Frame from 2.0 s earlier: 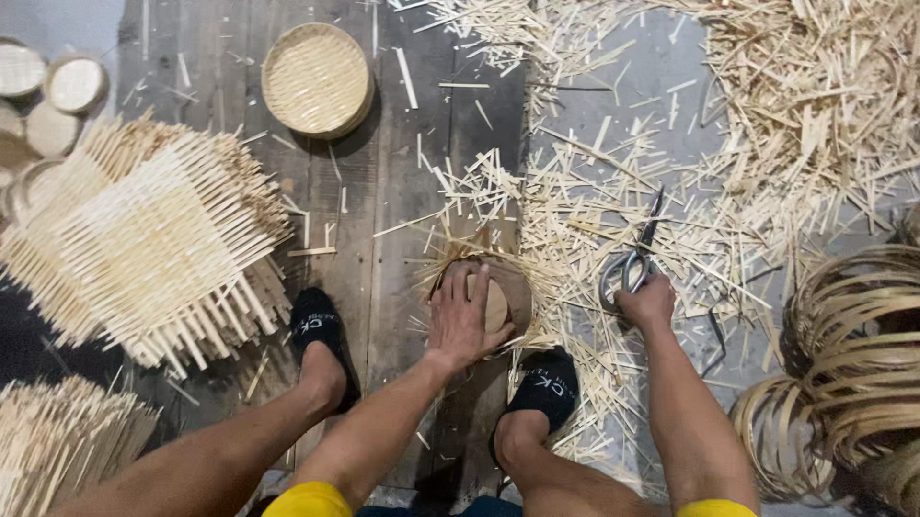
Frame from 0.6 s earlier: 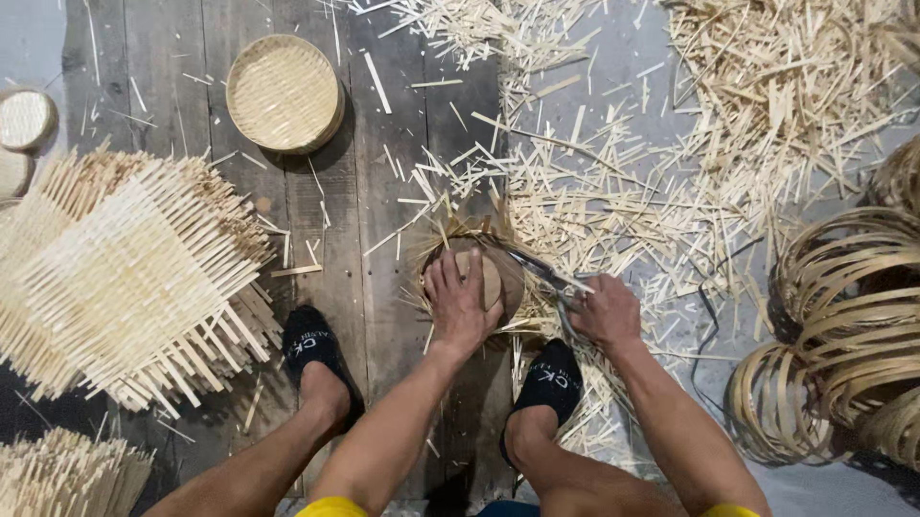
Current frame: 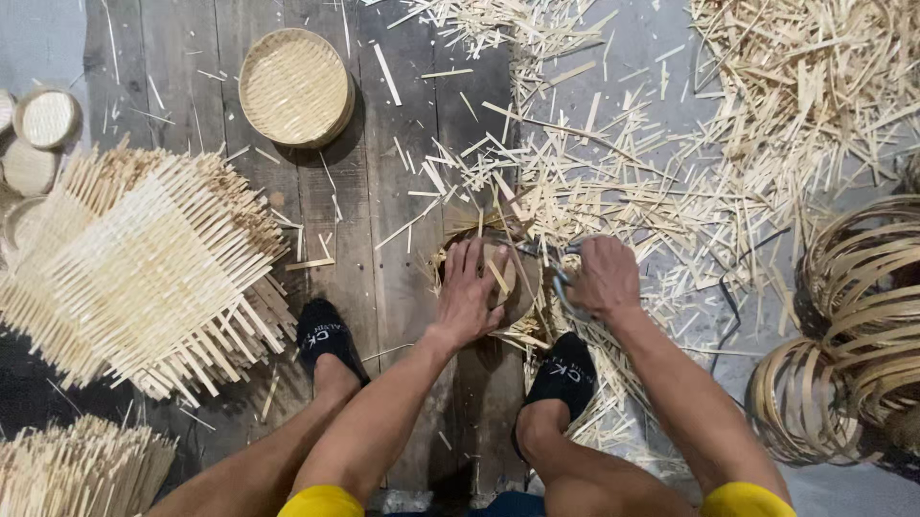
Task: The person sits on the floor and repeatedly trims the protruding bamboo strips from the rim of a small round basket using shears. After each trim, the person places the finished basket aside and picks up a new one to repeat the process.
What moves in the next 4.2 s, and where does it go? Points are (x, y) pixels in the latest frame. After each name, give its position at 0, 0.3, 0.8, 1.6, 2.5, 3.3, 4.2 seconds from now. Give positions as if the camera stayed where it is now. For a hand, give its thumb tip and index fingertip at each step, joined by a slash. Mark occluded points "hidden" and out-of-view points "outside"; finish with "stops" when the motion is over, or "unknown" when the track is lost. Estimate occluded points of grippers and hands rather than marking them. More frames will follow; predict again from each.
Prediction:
small round bamboo basket: (486, 280) (480, 273) (488, 276) (465, 270) (467, 273) (476, 278) (477, 279)
round wooden mold: (490, 280) (485, 273) (490, 274) (469, 267) (472, 273) (478, 279) (477, 281)
left hand: (500, 308)/(504, 245) (514, 288)/(487, 235) (508, 304)/(503, 248) (505, 282)/(466, 229) (505, 298)/(466, 242) (501, 314)/(494, 253) (494, 335)/(510, 260)

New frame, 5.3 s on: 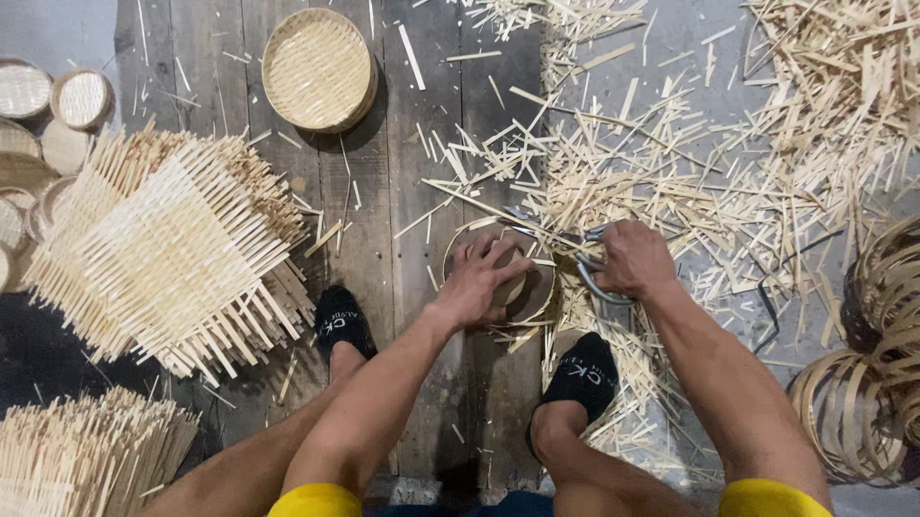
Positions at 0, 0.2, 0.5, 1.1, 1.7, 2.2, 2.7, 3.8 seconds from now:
large metal shears: (575, 246) (575, 246) (617, 228) (619, 230) (663, 220) stops
small round bamboo basket: (499, 274) (499, 273) (501, 272) (498, 277) (500, 294) stops
round wooden mold: (500, 277) (499, 276) (501, 275) (498, 280) (495, 301) stops
left hand: (497, 318)/(530, 263) (499, 320)/(532, 263) (499, 321)/(531, 264) (504, 329)/(532, 271) (525, 261)/(497, 226) (523, 262)/(507, 238) (491, 259)/(490, 241) (452, 288)/(445, 295)
right hand: (599, 269)/(616, 248) (595, 266)/(618, 239) (622, 252)/(642, 242) (621, 266)/(647, 265) (536, 292)/(548, 286) (536, 288)/(548, 287) (534, 271)/(539, 271) (545, 306)/(551, 314)

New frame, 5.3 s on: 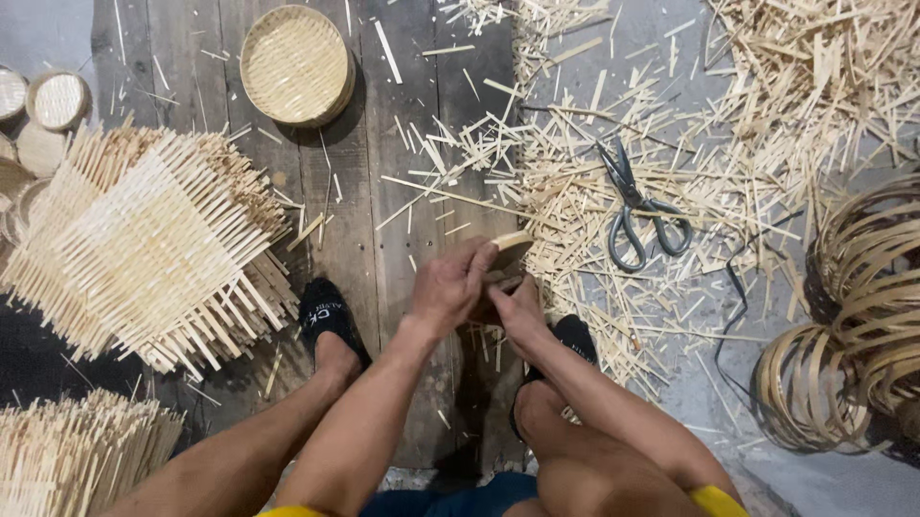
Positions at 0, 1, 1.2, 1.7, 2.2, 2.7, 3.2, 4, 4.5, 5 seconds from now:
small round bamboo basket: (492, 266) (434, 247) (468, 262) (479, 270) (480, 268) (481, 266) (307, 70) (292, 64) stops
round wooden mold: (487, 293) (508, 265) (505, 270) (505, 270) (505, 270) (505, 270) (505, 270) (505, 270) (505, 270) hidden
square woven bamboo mat: (155, 256) (155, 256) (155, 256) (155, 256) (155, 256) (155, 256) (155, 256) (155, 256) (108, 252) (523, 251)
left hand: (491, 251)/(491, 240) (365, 240)/(386, 232) (404, 268)/(416, 251) (423, 262)/(426, 253) (424, 249)/(428, 239) (459, 332)/(479, 303) (337, 140)/(343, 114) (313, 146)/(262, 115) (193, 230)/(209, 225) (461, 307)/(466, 301)
right hand: (483, 285)/(495, 277) (557, 270)/(546, 275) (535, 277)/(551, 258) (531, 273)/(541, 251) (533, 265)/(540, 243) (561, 310)/(560, 305) (564, 338)/(561, 328) (567, 327)/(564, 319) (563, 307)/(564, 304) (607, 260)/(595, 253)

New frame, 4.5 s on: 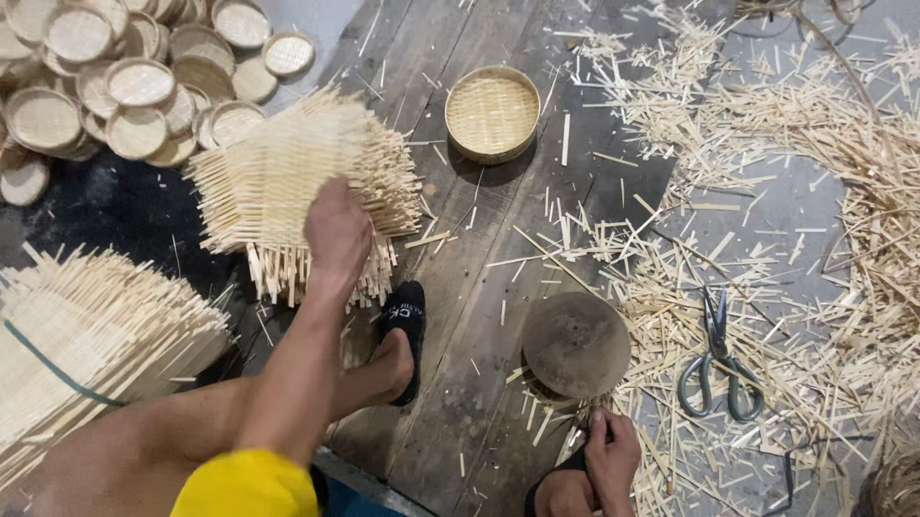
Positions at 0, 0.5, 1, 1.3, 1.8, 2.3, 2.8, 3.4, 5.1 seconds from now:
square woven bamboo mat: (295, 180) (597, 345) (557, 342) (568, 344) (569, 344) (569, 337) (548, 322) (548, 318) (539, 326)
black cord: (789, 481) (789, 481) (789, 481) (789, 481) (789, 481) (789, 481) (789, 481) outside hidden
left hand: (346, 193)/(355, 195) (514, 367)/(521, 364) (501, 330)/(466, 296) (510, 318)/(503, 296) (517, 316)/(492, 274) (513, 391)/(553, 354) (498, 375)/(542, 343) (494, 373)/(542, 337) (495, 384)/(541, 350)
right hand: (598, 415)/(598, 413) (664, 392)/(652, 380) (613, 388)/(613, 379) (615, 382)/(620, 365) (610, 378)/(623, 358) (601, 373)/(617, 355) outside (650, 494)/(650, 498) unknown

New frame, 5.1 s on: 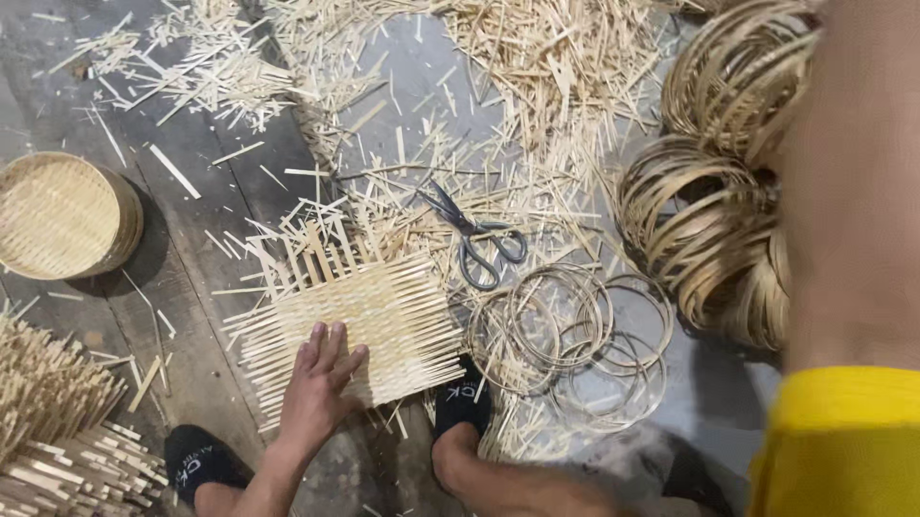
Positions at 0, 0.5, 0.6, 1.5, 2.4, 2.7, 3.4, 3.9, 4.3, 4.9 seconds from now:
single bamboo ring: hidden hidden (630, 315) (388, 386) (410, 472) (356, 354) (336, 353) (363, 304) (382, 319) (378, 314)
left hand: (359, 407)/(366, 345) (354, 401)/(363, 342) (352, 401)/(362, 340) (355, 345)/(386, 332) (276, 331)/(303, 406) (243, 313)/(288, 331) (219, 314)/(218, 353) (285, 308)/(288, 304) (329, 332)/(324, 325) (326, 332)/(316, 322)

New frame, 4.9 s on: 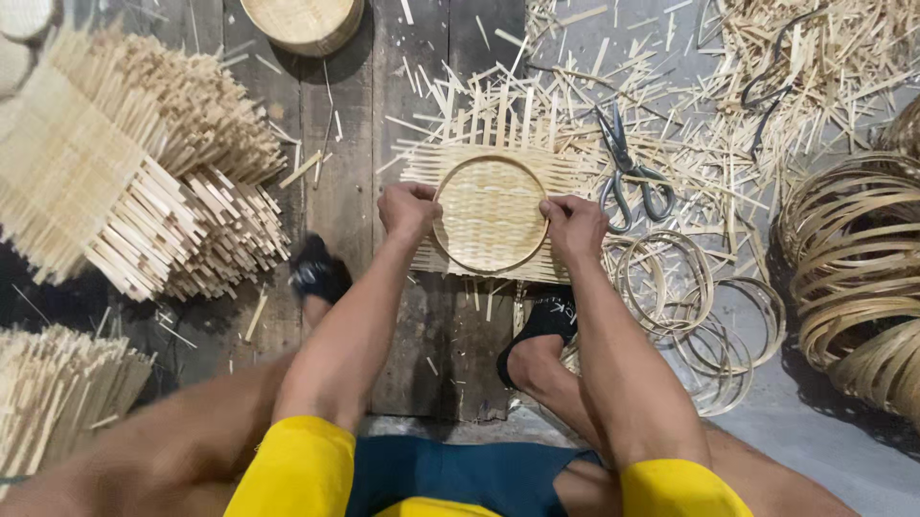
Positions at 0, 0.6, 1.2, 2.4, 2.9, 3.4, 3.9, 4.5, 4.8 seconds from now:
left hand: (437, 209)/(433, 196) (447, 207)/(437, 196) (437, 210)/(429, 205) (478, 178)/(480, 169) (478, 180)/(480, 170) (478, 175)/(480, 164) (482, 173)/(480, 156) (478, 179)/(480, 170) (480, 181)/(477, 174)
right hand: (545, 204)/(551, 200) (547, 205)/(555, 199) (532, 213)/(536, 209) (439, 274)/(445, 237) (448, 278)/(451, 237) (441, 276)/(448, 231) (443, 277)/(445, 237) (483, 186)/(481, 177) (498, 178)/(487, 170)

